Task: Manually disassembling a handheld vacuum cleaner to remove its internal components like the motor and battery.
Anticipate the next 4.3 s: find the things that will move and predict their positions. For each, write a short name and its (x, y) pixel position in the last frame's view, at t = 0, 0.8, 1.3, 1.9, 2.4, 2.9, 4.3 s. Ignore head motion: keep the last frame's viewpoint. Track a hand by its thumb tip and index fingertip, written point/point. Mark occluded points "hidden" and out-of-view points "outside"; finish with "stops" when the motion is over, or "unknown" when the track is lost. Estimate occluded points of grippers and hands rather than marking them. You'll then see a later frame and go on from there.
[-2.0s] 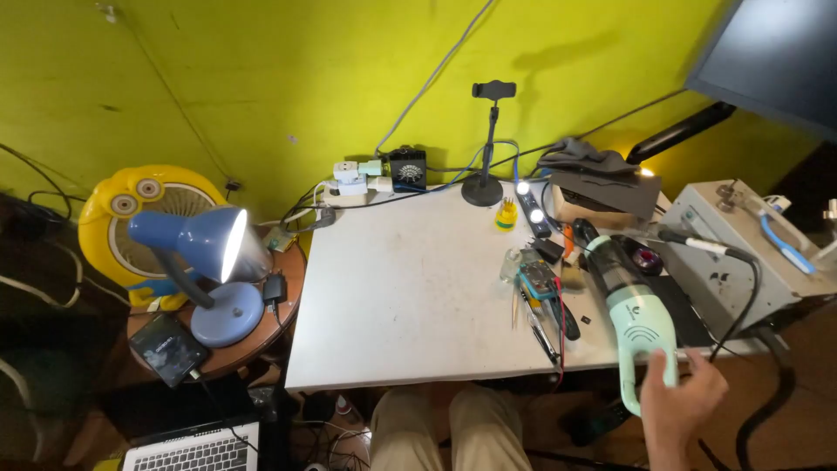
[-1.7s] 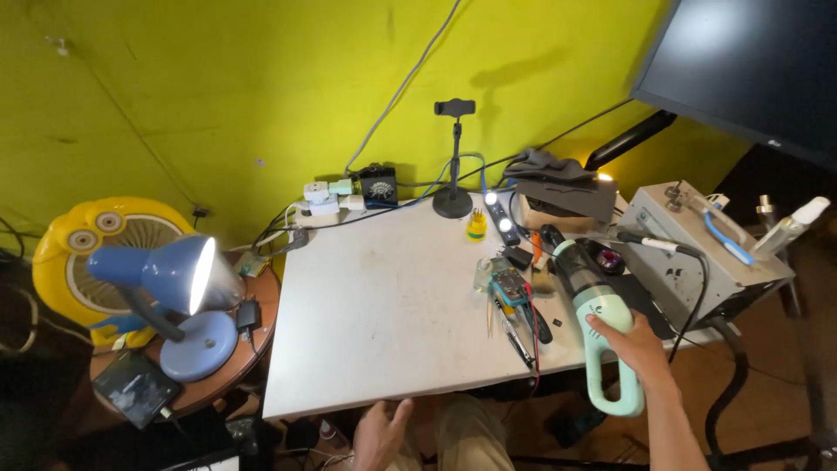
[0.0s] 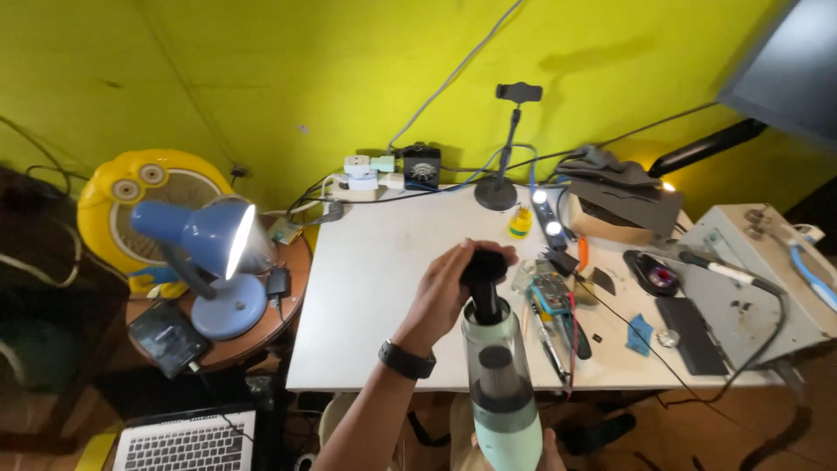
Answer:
mint green vacuum motor body: (509, 442) (480, 341) (468, 305) (460, 308) (497, 354) (439, 293) (460, 339)
clear dust canister with mint rim: (496, 360) (444, 276) (423, 257) (407, 269) (422, 311) (379, 268) (414, 258)
black brush nozzle: (485, 279) (417, 242) (399, 237) (380, 252) (383, 293) (338, 251) (374, 202)
left hand: (468, 240)/(497, 246) (412, 281)/(408, 267) (390, 301)/(386, 290) (371, 300)/(373, 291) (372, 302)/(372, 289) (366, 291)/(353, 275) (417, 259)/(419, 248)
right hand: (547, 411)/(488, 398) (464, 352)/(497, 306) (449, 318)/(466, 267) (448, 328)/(454, 266) (484, 379)/(481, 311) (444, 321)/(443, 263) (475, 328)/(469, 346)

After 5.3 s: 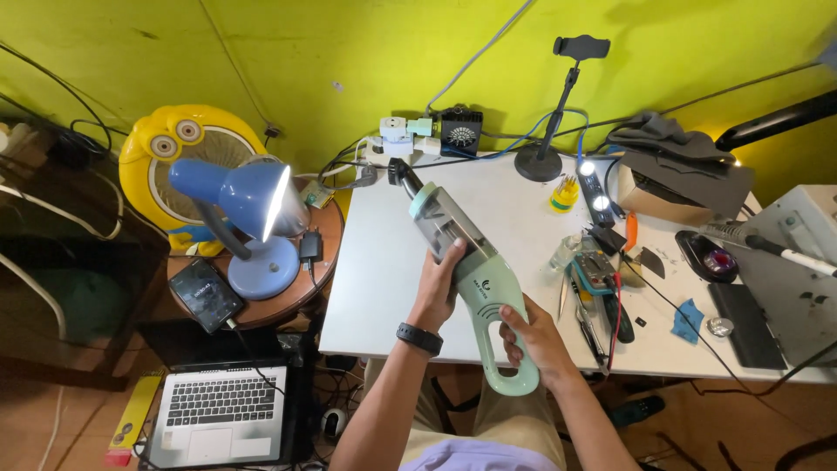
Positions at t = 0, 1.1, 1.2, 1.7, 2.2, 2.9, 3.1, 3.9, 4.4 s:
mint green vacuum motor body: (497, 311) (502, 244) (503, 245) (498, 250) (503, 248) (513, 253) (510, 253) (491, 240) (491, 240)
clear dust canister with mint rim: (449, 225) (427, 270) (427, 271) (427, 273) (447, 272) (473, 263) (471, 268) (471, 284) (475, 284)
black brush nozzle: (403, 177) (401, 213) (404, 215) (408, 217) (430, 211) (462, 196) (459, 199) (459, 226) (474, 254)
left hand: (462, 232)/(450, 223) (425, 272)/(428, 269) (417, 274)/(428, 274) (408, 278)/(420, 273) (436, 278)/(437, 259) (467, 275)/(459, 247) (469, 283)/(459, 250) (482, 301)/(458, 236) (498, 297)/(482, 256)
right hand: (502, 307)/(500, 296) (492, 277)/(514, 235) (495, 282)/(512, 238) (481, 299)/(499, 254) (492, 294)/(505, 255) (528, 276)/(530, 258) (520, 276)/(528, 256) (469, 319)/(491, 252) (462, 318)/(481, 259)

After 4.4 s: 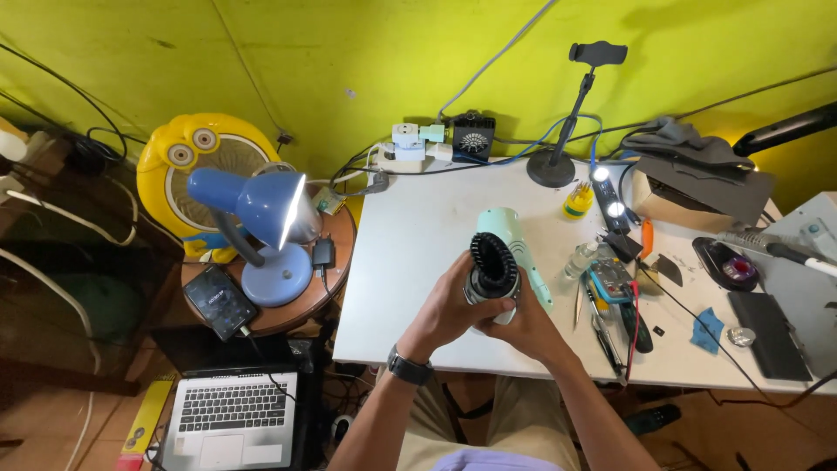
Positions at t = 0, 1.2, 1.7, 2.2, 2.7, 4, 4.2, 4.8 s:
clear dust canister with mint rim: (492, 292) (475, 338) (504, 323) (490, 310) (494, 304) (488, 331) (491, 332) (491, 320)
black brush nozzle: (492, 262) (404, 221) (441, 240) (416, 269) (414, 263) stops
left hand: (517, 306)/(500, 264) (414, 225)/(433, 229) (447, 245)/(450, 243) (418, 282)/(405, 269) (470, 308)/(477, 296) (460, 267)/(470, 297) (444, 263)/(463, 301) (441, 265)/(455, 256)
right hand: (478, 326)/(496, 267) (462, 363)/(481, 302) (475, 359)/(511, 291) (465, 338)/(503, 278) (474, 332)/(508, 269) (477, 347)/(486, 287) (478, 335)/(490, 287) (509, 289)/(500, 289)

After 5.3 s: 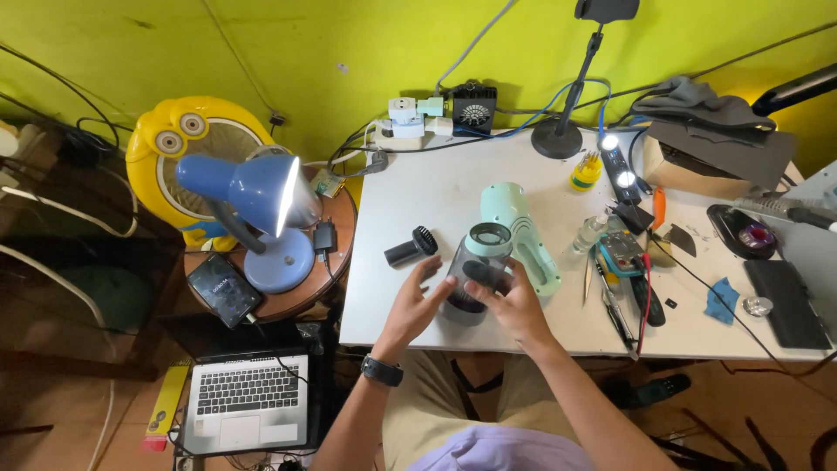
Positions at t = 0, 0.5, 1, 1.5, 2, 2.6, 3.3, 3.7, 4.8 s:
mint green vacuum motor body: (518, 233) (518, 233) (518, 233) (518, 233) (515, 230) (511, 242) (507, 245) stops
clear dust canister with mint rim: (477, 272) (440, 213) (417, 167) stops
black brush nozzle: (412, 247) (391, 216) (380, 184) (380, 191) stops
left hand: (455, 276)/(437, 256) (403, 236)/(391, 227) (394, 199)/(384, 191) (398, 209)/(390, 192) (503, 227)/(484, 219) (503, 251)/(480, 230) (498, 257)/(475, 232) (487, 261)/(493, 265) (482, 257)/(489, 269)
right hand: (463, 283)/(498, 255) (421, 237)/(464, 200) (404, 189)/(441, 153) (419, 209)/(452, 173) (519, 241)/(539, 224) (521, 272)/(533, 250) (521, 274)/(533, 244) (517, 284)/(536, 249) (517, 277)/(529, 249)

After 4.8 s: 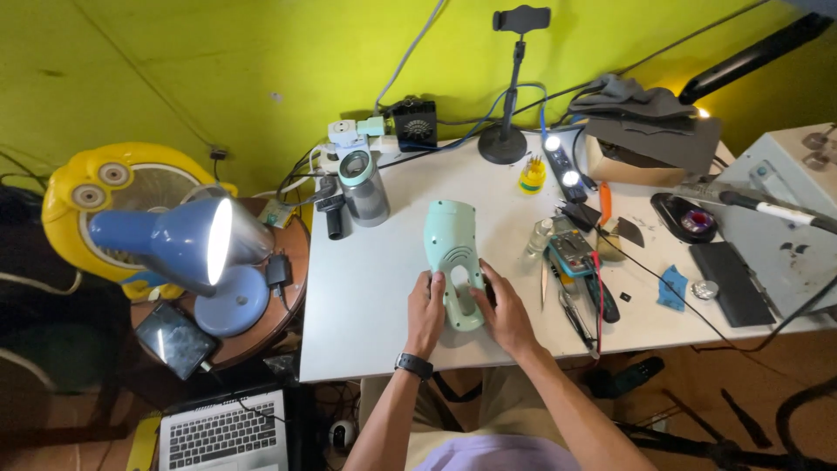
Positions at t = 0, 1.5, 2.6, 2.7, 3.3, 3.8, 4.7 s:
mint green vacuum motor body: (454, 258) (456, 257) (479, 255) (489, 255) (483, 258) (480, 259) (418, 248)
left hand: (435, 272)/(446, 283) (444, 274)/(456, 284) (480, 259)/(483, 267) (485, 258)/(496, 275) (465, 268)/(481, 286) (465, 274)/(481, 292) (399, 253)/(412, 275)
right hand: (471, 289)/(480, 258) (469, 286)/(476, 269) (638, 328)/(635, 316) (628, 308)/(625, 296) (577, 291)/(599, 253) (608, 235)/(613, 227) (437, 192)/(436, 189)

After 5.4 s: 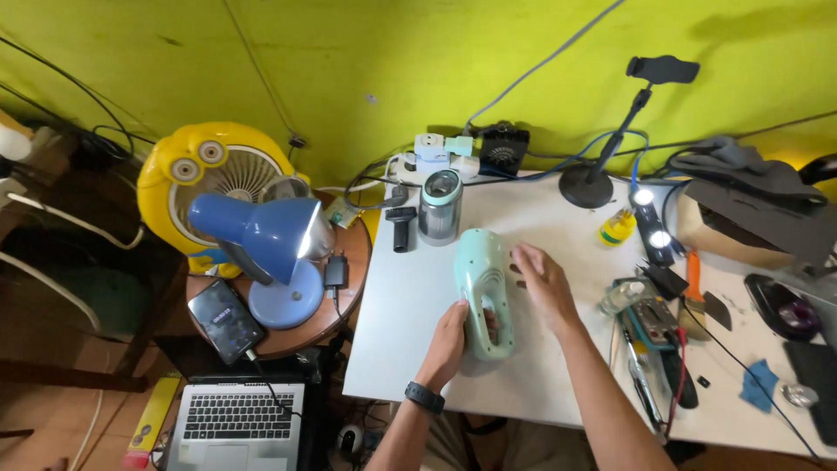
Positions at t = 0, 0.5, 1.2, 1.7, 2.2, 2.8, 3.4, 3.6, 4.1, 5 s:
mint green vacuum motor body: (484, 285) (506, 293) (510, 297) (520, 297) (518, 297) (512, 304) (507, 315) (507, 316) (508, 314) (505, 328)
left hand: (464, 301)/(486, 311) (478, 305)/(502, 316) (487, 309)/(509, 323) (509, 294)/(524, 310) (519, 300)/(526, 315) (500, 316)/(517, 323) (479, 296)/(534, 300) (481, 296)/(534, 301) (472, 295)/(517, 301) (461, 301)/(528, 313)
right hand: (511, 249)/(516, 246) (486, 353)/(528, 303) (489, 354)/(529, 304) (528, 344)/(547, 310) (517, 344)/(540, 315) (500, 349)/(540, 301) (494, 368)/(531, 319) (494, 369)/(531, 321) (496, 369)/(535, 321) (621, 347)/(574, 320)

